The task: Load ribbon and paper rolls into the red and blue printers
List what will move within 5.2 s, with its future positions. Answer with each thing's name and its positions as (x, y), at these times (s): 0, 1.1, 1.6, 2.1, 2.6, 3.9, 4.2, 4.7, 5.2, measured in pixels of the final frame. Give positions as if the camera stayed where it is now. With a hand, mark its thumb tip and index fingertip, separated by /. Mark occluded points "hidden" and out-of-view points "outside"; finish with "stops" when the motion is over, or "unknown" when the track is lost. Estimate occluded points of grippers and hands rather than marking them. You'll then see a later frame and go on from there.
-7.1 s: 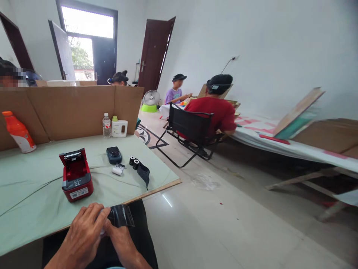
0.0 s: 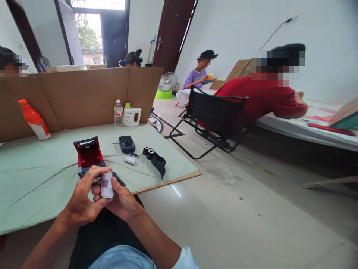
white paper roll with glossy black strip: (107, 185) (118, 184) (110, 188) (108, 190) (107, 191) (109, 215) (108, 214) (108, 212) (107, 208)
left hand: (104, 192)/(109, 173) (101, 191)/(114, 174) (101, 194)/(110, 178) (102, 195)/(108, 181) (104, 198)/(104, 179) (103, 222)/(110, 205) (103, 221)/(110, 204) (101, 219)/(108, 202) (101, 213)/(108, 198)
right hand: (114, 177)/(94, 185) (107, 182)/(103, 182) (105, 184)/(99, 185) (105, 185)/(101, 183) (109, 190)/(100, 188) (109, 212)/(104, 205) (107, 212)/(103, 206) (107, 210)/(103, 205) (106, 206)/(104, 200)

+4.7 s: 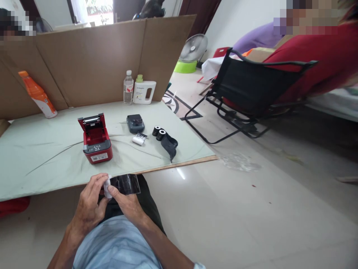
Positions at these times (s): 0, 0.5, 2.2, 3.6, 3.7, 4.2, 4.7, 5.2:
white paper roll with glossy black strip: (110, 187) (110, 184) (119, 171) (94, 152) (95, 150) (95, 147) (100, 135) (102, 143)
left hand: (104, 192)/(111, 179) (104, 188)/(110, 175) (111, 173)/(120, 164) (89, 153)/(95, 142) (90, 150)/(95, 141) (89, 142)/(97, 137) (94, 140)/(97, 141) (95, 145)/(97, 145)
right hand: (109, 185)/(106, 180) (109, 182)/(108, 176) (117, 167)/(112, 167) (111, 148)/(102, 140) (109, 147)/(98, 138) (104, 148)/(97, 136) (101, 130)/(96, 134) (106, 136)/(99, 138)

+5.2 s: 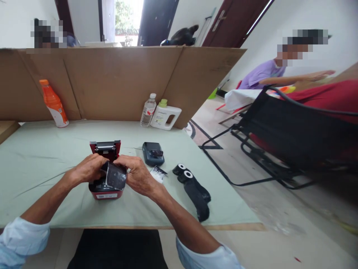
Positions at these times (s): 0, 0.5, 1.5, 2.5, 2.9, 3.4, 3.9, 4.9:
red and black printer: (105, 185) (105, 185) (105, 185) (105, 185) (105, 185) (105, 185) (105, 185) (106, 174)
white paper roll with glossy black strip: (113, 175) (113, 178) (113, 164) (115, 163) (114, 166) (115, 184) (107, 179) (107, 192)
left hand: (104, 173)/(106, 174) (102, 169)/(108, 169) (103, 165)/(106, 172) (107, 170)/(105, 176) (102, 173)/(103, 176) (100, 171)/(104, 176) (91, 149)/(90, 135) (95, 194)/(96, 170)
right hand: (120, 170)/(112, 171) (118, 172)/(109, 173) (118, 160)/(109, 161) (113, 153)/(111, 159) (118, 161)/(111, 166) (116, 179)/(109, 179) (110, 194)/(102, 188) (119, 196)/(119, 172)

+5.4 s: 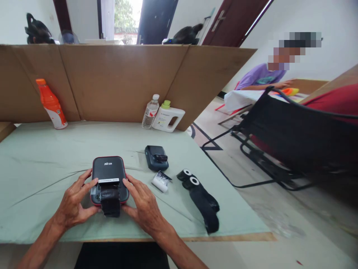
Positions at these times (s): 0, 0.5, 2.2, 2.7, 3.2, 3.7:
red and black printer: (109, 182) (107, 183) (87, 167) stops
left hand: (97, 202)/(99, 180) (97, 201)/(98, 177) (82, 183)/(78, 161) (79, 186)/(85, 170) (126, 182)/(133, 173) (150, 166)/(150, 156)
right hand: (124, 201)/(122, 179) (117, 200)/(124, 173) (93, 184)/(97, 158) (142, 181)/(141, 174) (161, 177)/(161, 175) (159, 157)/(159, 157)

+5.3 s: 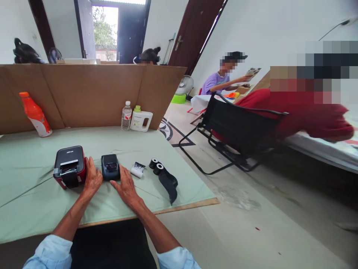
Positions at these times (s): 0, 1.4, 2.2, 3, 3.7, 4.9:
left hand: (99, 170)/(91, 156) (70, 177)/(56, 160) (102, 183)/(102, 164) (106, 177)/(106, 164) (107, 166)/(107, 167) (107, 162)/(106, 165)
right hand: (112, 181)/(118, 163) (74, 191)/(79, 166) (113, 178)/(120, 162) (113, 180)/(116, 167) (116, 176)/(115, 165) (114, 180)/(115, 163)

